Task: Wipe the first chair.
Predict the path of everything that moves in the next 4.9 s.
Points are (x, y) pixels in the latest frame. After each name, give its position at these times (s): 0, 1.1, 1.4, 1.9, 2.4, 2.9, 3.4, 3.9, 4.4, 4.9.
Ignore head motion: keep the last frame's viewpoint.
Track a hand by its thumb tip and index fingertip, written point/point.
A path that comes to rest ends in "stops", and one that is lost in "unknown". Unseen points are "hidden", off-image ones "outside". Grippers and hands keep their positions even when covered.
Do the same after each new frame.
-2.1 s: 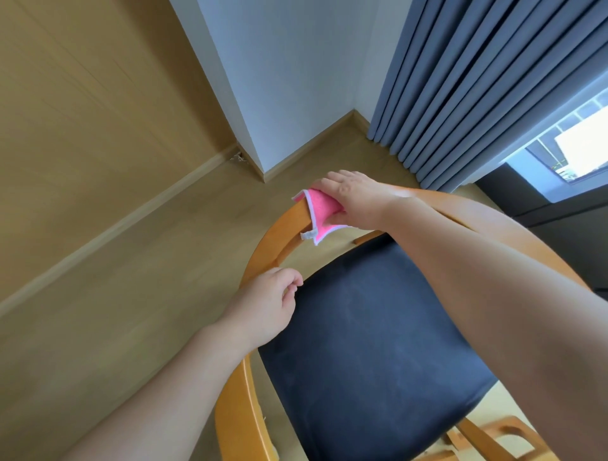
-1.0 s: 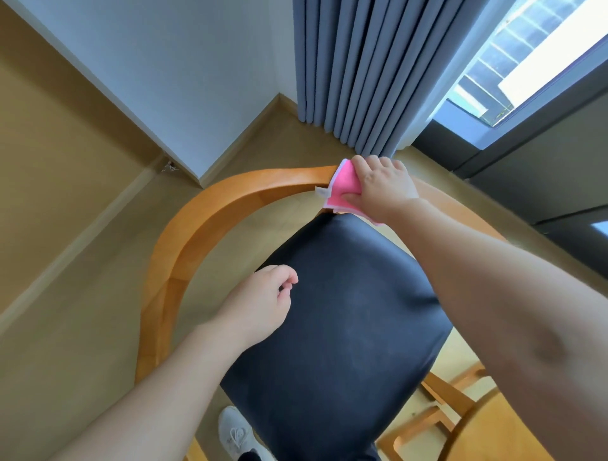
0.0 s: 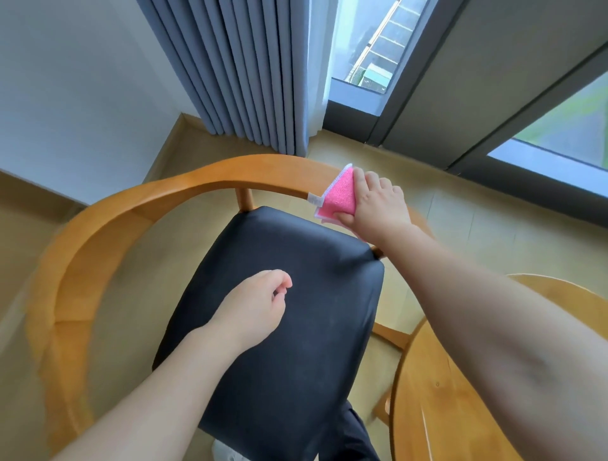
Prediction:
pink cleaning cloth: (341, 198) (414, 248) (330, 323) outside outside (165, 322) (143, 212) (100, 270) (82, 407) (115, 241)
left hand: (279, 286)/(291, 283) (291, 315)/(305, 310) (277, 376)/(280, 315) unknown
right hand: (332, 212)/(357, 170) (450, 273)/(433, 262) (343, 332)/(354, 335) outside outside (258, 346)/(248, 351) (205, 299)/(212, 303) (182, 316)/(196, 318) (159, 378)/(167, 371) (168, 345)/(178, 340)

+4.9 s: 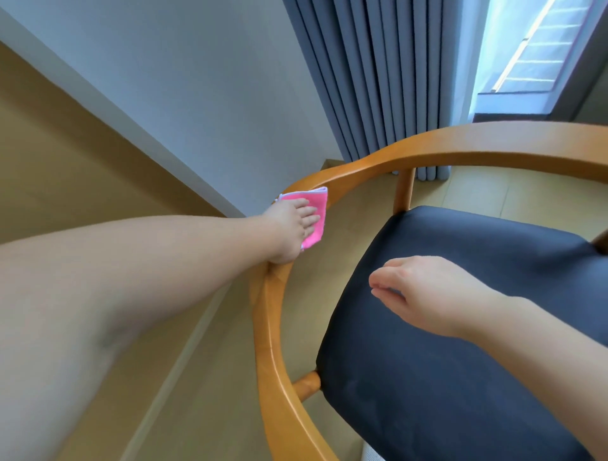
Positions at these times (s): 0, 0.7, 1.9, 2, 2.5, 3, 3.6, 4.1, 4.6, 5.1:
pink cleaning cloth: (308, 214) (321, 206) (294, 410) outside hidden hidden hidden outside outside outside
left hand: (306, 244)/(320, 220) (316, 236)/(330, 212) (247, 383)/(308, 342) outside/(309, 397) unknown
right hand: (371, 281)/(373, 287) (385, 280)/(389, 290) outside/(486, 332) outside/(437, 250) unknown

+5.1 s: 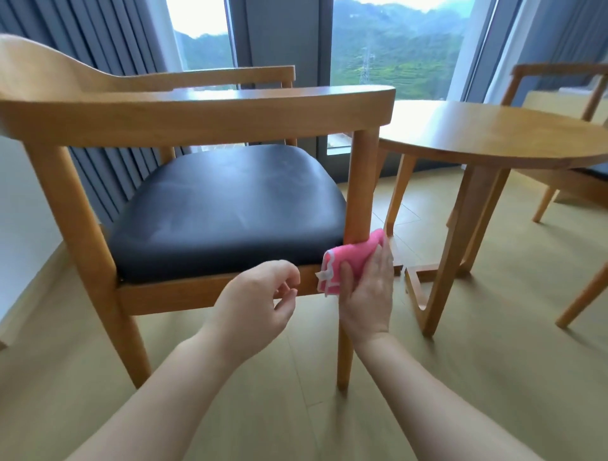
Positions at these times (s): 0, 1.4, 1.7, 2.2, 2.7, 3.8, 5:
pink cleaning cloth: (350, 261) (348, 225) (348, 268) (330, 283) (268, 284) (221, 290) (277, 282)
left hand: (292, 292)/(298, 286) (224, 294)/(235, 279) (227, 308)/(237, 297) (210, 344)/(223, 337) (163, 369)/(125, 397) (117, 372)/(121, 378) (105, 394)/(113, 396)
right hand: (339, 260)/(374, 236) (341, 217)/(368, 196) (340, 262)/(367, 240) (312, 290)/(336, 263) (249, 302)/(244, 270) (221, 307)/(189, 283) (261, 303)/(252, 268)

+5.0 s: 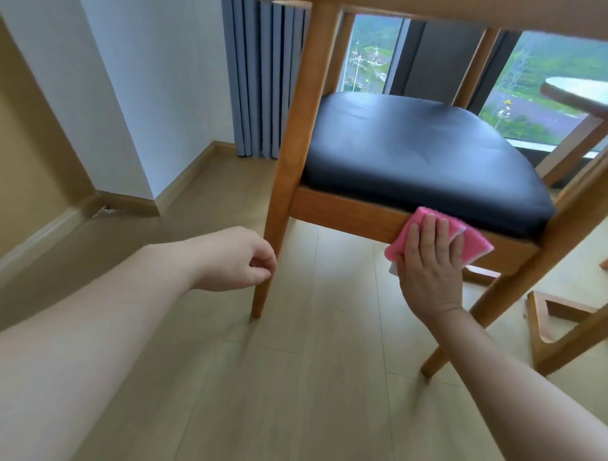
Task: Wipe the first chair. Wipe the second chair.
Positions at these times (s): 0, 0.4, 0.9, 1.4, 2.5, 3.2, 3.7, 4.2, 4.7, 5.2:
pink cleaning cloth: (437, 240) (396, 225) (310, 190) (296, 45) (262, 182) (288, 66) (267, 162) (213, 179) outside hidden
left hand: (273, 272)/(278, 277) (232, 253)/(239, 257) (208, 232)/(212, 234) (225, 212)/(234, 211) (210, 211)/(225, 209) (223, 205)/(238, 204) (208, 203)/(224, 201) (186, 179)/(197, 167) outside unknown
right hand: (403, 255)/(421, 215) (373, 248)/(367, 204) (299, 211)/(279, 181) (301, 73)/(275, 29) (274, 204)/(269, 185) (300, 74)/(301, 53) (275, 179)/(278, 153) (205, 194)/(198, 179) outside unknown

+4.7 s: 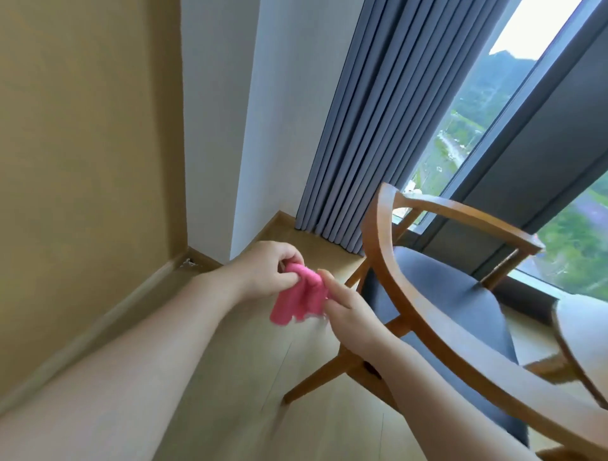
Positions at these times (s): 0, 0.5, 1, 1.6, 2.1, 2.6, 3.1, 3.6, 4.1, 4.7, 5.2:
pink cleaning cloth: (300, 295) outside outside outside outside (390, 94) (360, 194) (358, 228) (382, 258) (369, 205) (399, 195)
left hand: (298, 276)/(304, 275) outside outside outside outside (397, 88)/(405, 69) (367, 177)/(371, 170) (358, 211)/(362, 206) (344, 226)/(348, 228) (333, 211)/(337, 211) (330, 204)/(335, 204)
right hand: (318, 296)/(306, 274) outside outside outside (414, 25)/(415, 23) (401, 103)/(404, 98) (362, 201)/(372, 202) (363, 249)/(369, 219) (383, 279)/(381, 240) (363, 217)/(370, 189) (386, 201)/(400, 186)

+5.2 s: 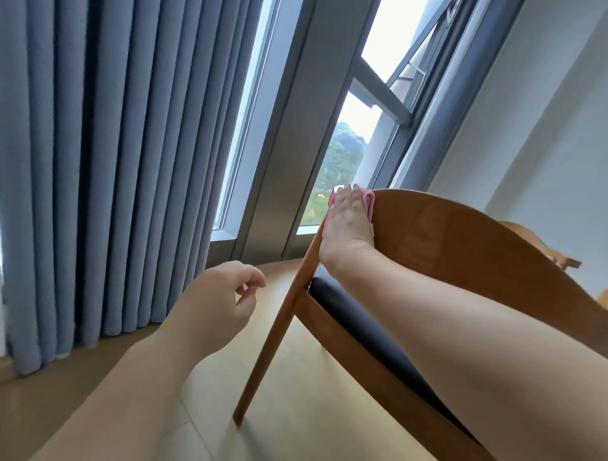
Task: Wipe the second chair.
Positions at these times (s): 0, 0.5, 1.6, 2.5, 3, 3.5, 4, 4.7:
pink cleaning cloth: (353, 205) (345, 197) (463, 258) (310, 221) (316, 234) (295, 284) (294, 303) (366, 384)
left hand: (254, 288)/(268, 281) (252, 268)/(263, 262) (302, 300)/(310, 296) (251, 288)/(260, 282) (250, 303)/(262, 298) (255, 312)/(256, 318) (260, 322)/(261, 326) (314, 377)/(296, 391)
right hand: (335, 224)/(339, 192) (342, 209)/(333, 185) (435, 289)/(443, 231) (308, 227)/(306, 201) (313, 240)/(309, 217) (289, 302)/(280, 277) (290, 319)/(278, 297) (371, 406)/(345, 378)

